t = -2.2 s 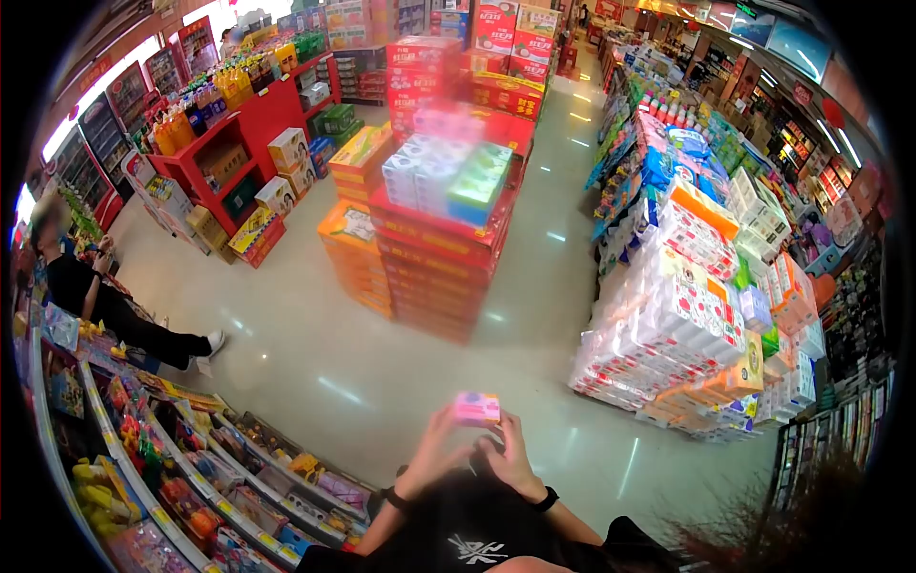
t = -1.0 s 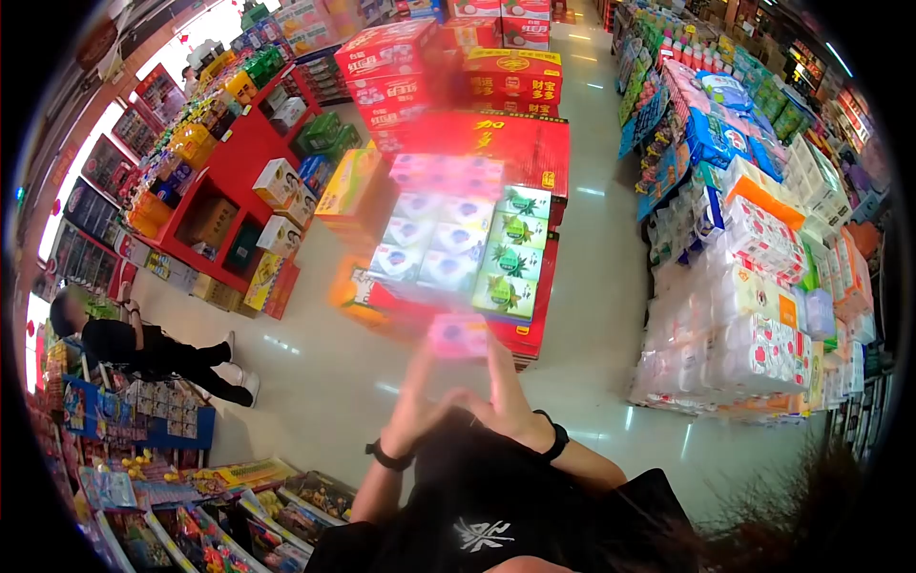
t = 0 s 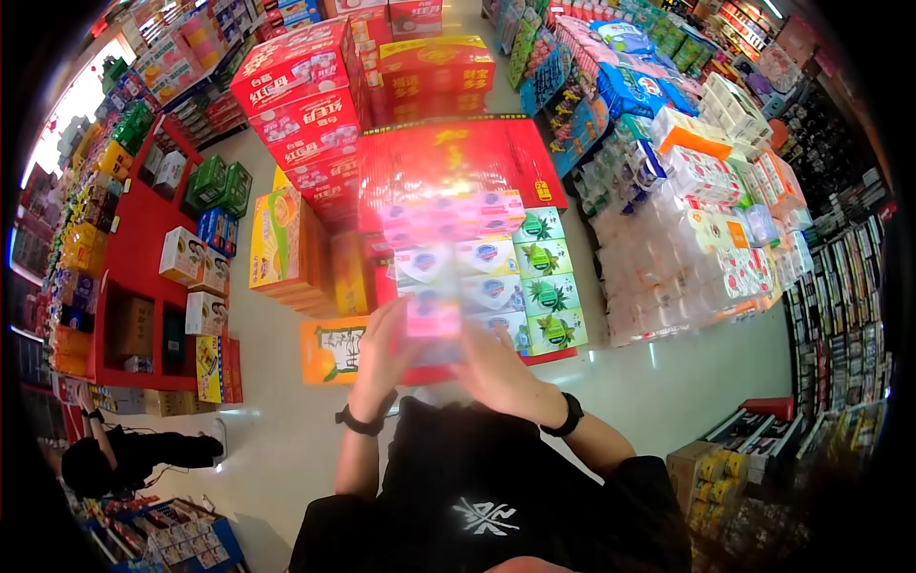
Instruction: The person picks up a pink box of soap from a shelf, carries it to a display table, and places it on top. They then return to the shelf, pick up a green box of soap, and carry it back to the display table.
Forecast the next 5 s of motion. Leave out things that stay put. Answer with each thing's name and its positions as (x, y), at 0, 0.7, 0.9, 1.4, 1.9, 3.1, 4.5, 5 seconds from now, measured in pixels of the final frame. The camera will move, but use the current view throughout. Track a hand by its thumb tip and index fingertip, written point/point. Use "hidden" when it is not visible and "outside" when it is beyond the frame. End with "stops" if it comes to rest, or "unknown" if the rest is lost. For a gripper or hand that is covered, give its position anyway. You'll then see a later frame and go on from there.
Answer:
pink soap box: (432, 317) (415, 272) (414, 267) (408, 248) (409, 248) (411, 271) hidden hidden
left hand: (426, 341)/(408, 299) (419, 299)/(385, 249) (415, 290)/(380, 241) (401, 272)/(387, 236) (400, 268)/(388, 240) (370, 322)/(344, 301) (655, 514)/(655, 513) (698, 505)/(697, 505)
right hand: (456, 364)/(460, 310) (434, 290)/(427, 210) (428, 285)/(411, 205) (418, 272)/(399, 202) (419, 271)/(402, 205) (492, 343)/(486, 310) (658, 518)/(660, 512) (697, 504)/(695, 499)

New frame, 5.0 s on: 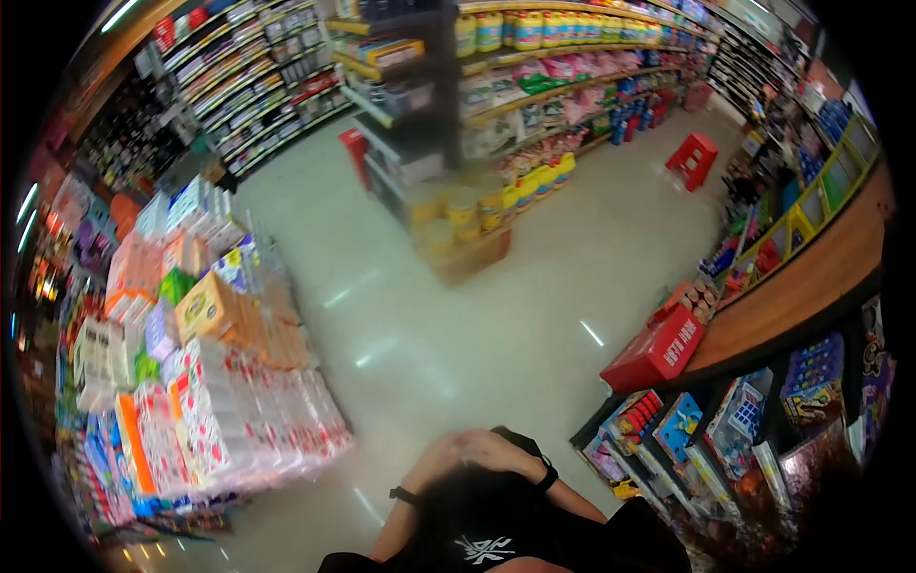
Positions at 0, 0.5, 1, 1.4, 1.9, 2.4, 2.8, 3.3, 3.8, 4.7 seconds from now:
left hand: (464, 446)/(467, 436) (531, 352)/(532, 346) (611, 287)/(617, 285) (610, 250)/(618, 248) (615, 165)/(618, 171) (631, 165)/(633, 168) (665, 152)/(664, 157) (671, 147)/(672, 151) (677, 115)/(678, 118) (683, 108)/(684, 111)
right hand: (463, 451)/(457, 448) (534, 355)/(523, 347) (617, 294)/(607, 287) (618, 256)/(610, 251) (611, 186)/(602, 177) (632, 169)/(626, 169) (663, 152)/(659, 149) (671, 146)/(667, 148) (673, 124)/(668, 123) (685, 106)/(682, 106)

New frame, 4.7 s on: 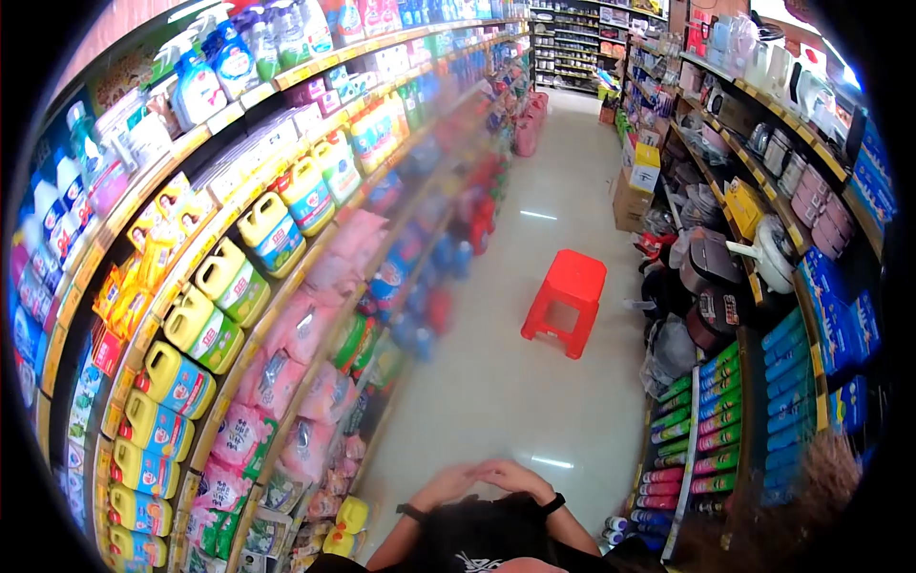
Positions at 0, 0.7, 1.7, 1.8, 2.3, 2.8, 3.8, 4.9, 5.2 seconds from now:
green soap box: hidden (338, 78) (338, 78) (338, 78) (338, 78) (337, 80) (348, 82) (402, 220) (401, 257)
left hand: (478, 476)/(483, 468) (501, 391)/(507, 384) (383, 144)/(382, 135) (376, 115)/(373, 105) (348, 79)/(331, 74) (342, 89)/(332, 83) (350, 91)/(339, 74) (416, 220)/(388, 231) (402, 262)/(386, 275)
right hand: (480, 477)/(471, 472) (500, 395)/(498, 396) (441, 139)/(436, 133) (423, 122)/(417, 116) (360, 78)/(359, 63) (344, 84)/(346, 73) (355, 88)/(350, 65) (419, 221)/(386, 208) (420, 248)/(384, 253)

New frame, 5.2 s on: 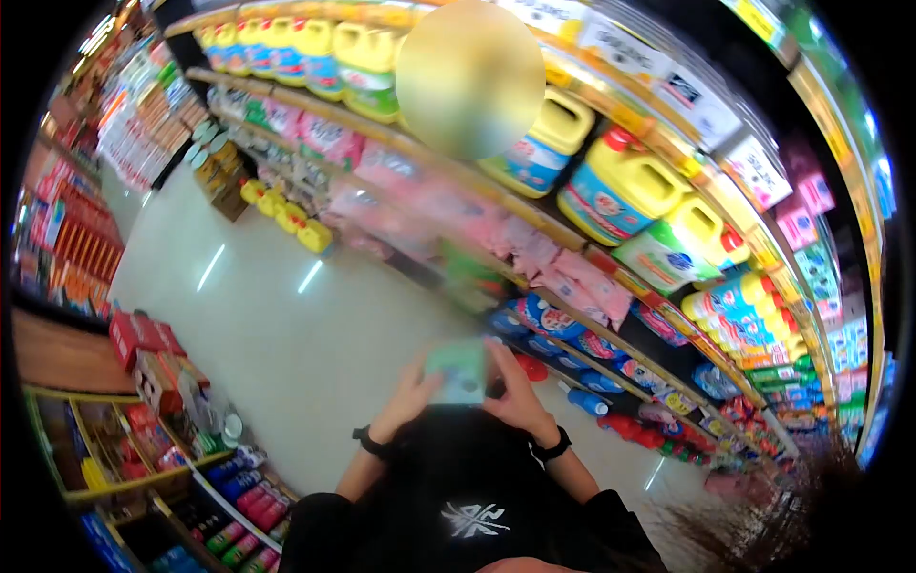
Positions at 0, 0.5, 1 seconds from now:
green soap box: (458, 372) (356, 361) (281, 294)
left hand: (441, 374)/(441, 340) (361, 389)/(324, 349) (299, 327)/(266, 301)
right hand: (470, 406)/(485, 341) (362, 388)/(351, 341) (279, 312)/(268, 276)

